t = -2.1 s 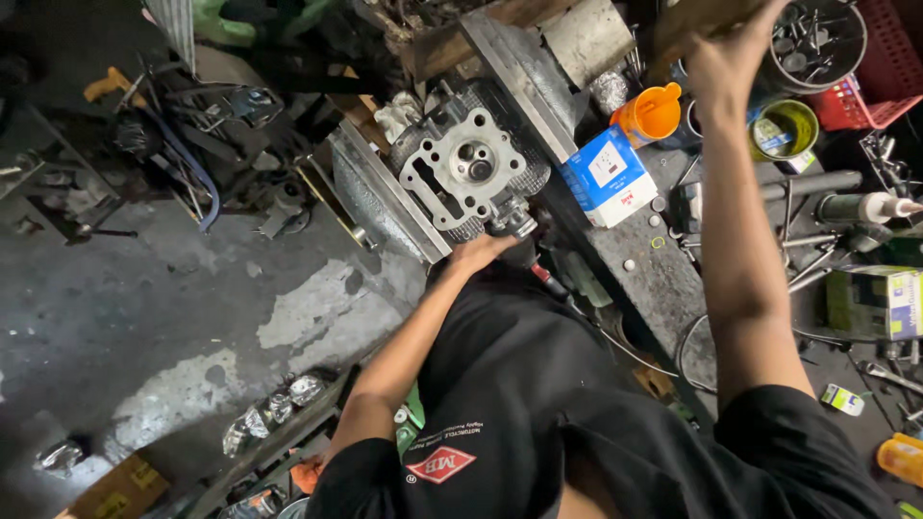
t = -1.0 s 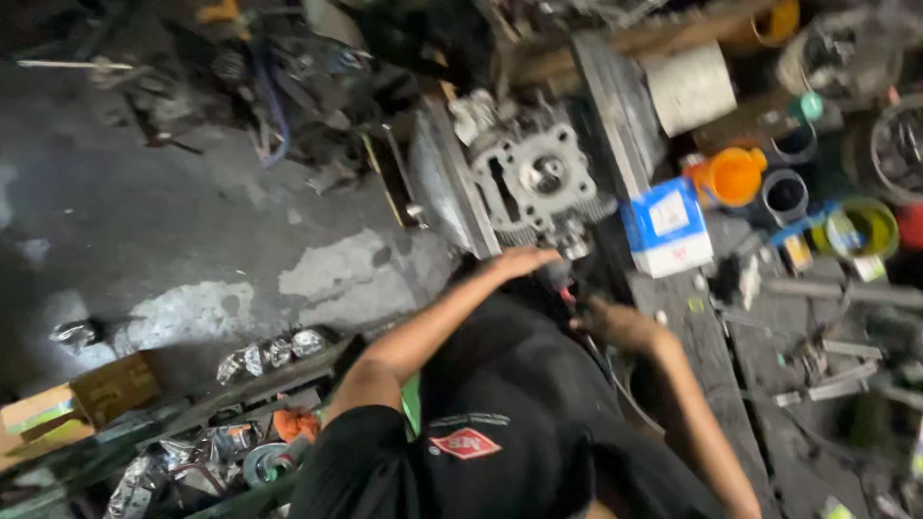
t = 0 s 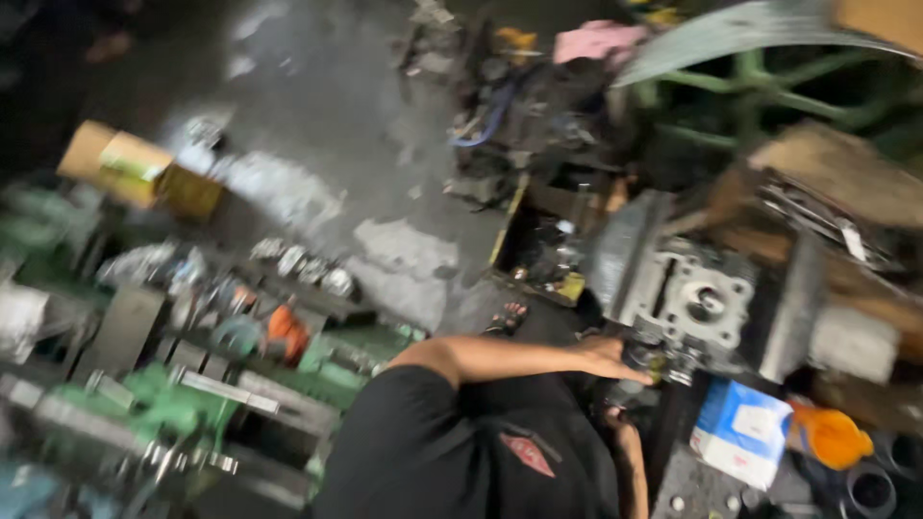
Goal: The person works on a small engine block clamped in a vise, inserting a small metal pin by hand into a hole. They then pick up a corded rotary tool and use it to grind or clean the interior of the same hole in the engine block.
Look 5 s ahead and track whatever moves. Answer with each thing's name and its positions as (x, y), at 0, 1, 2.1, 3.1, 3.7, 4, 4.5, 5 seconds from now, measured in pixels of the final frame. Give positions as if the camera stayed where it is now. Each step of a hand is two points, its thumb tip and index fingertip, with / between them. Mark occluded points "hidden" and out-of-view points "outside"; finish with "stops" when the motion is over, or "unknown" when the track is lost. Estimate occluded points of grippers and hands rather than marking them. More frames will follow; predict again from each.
left hand: (645, 385)/(636, 360) (639, 374)/(636, 352) (628, 377)/(632, 353) (628, 373)/(632, 364) (627, 371)/(629, 365) (632, 372)/(634, 359) (644, 369)/(646, 353) (653, 370)/(655, 358)
right hand: (599, 389)/(594, 384) (603, 405)/(600, 410) (609, 410)/(607, 408) (608, 408)/(606, 405) (609, 406)/(608, 404) (608, 405)/(606, 406) (612, 403)/(611, 402) (614, 396)/(611, 399)

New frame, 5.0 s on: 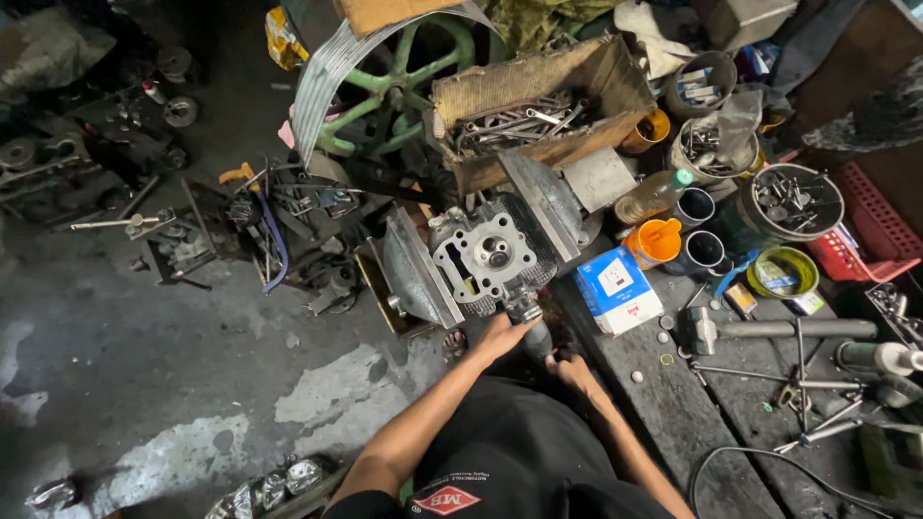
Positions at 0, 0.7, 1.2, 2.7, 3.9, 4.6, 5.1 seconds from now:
left hand: (538, 316)/(534, 305) (537, 318)/(534, 306) (531, 322)/(529, 312) (532, 331)/(530, 321) (533, 331)/(532, 324) (534, 332)/(529, 327) (538, 330)/(535, 317)

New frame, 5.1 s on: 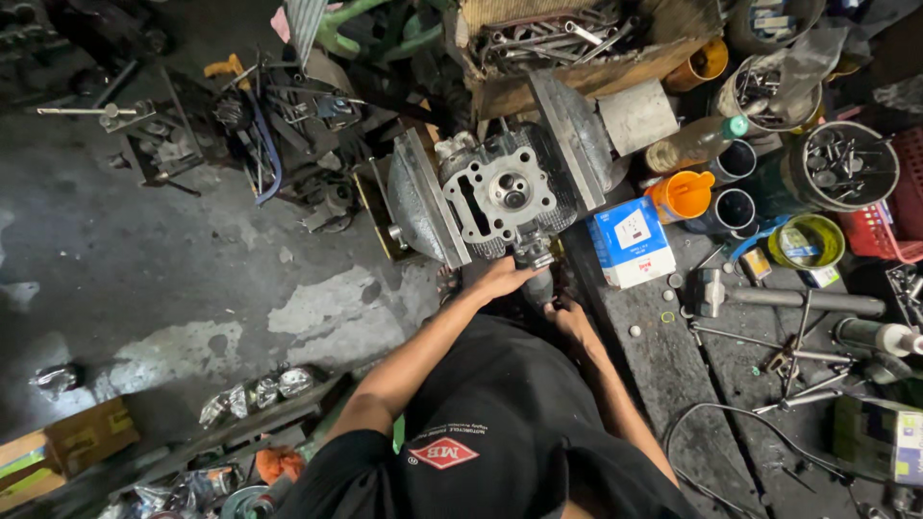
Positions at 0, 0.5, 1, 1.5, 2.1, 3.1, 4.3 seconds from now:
left hand: (543, 271)/(541, 257) (543, 271)/(541, 256) (544, 268)/(543, 253) (548, 260)/(541, 248) (552, 251)/(536, 233) (543, 264)/(541, 255) (493, 363)/(478, 362)

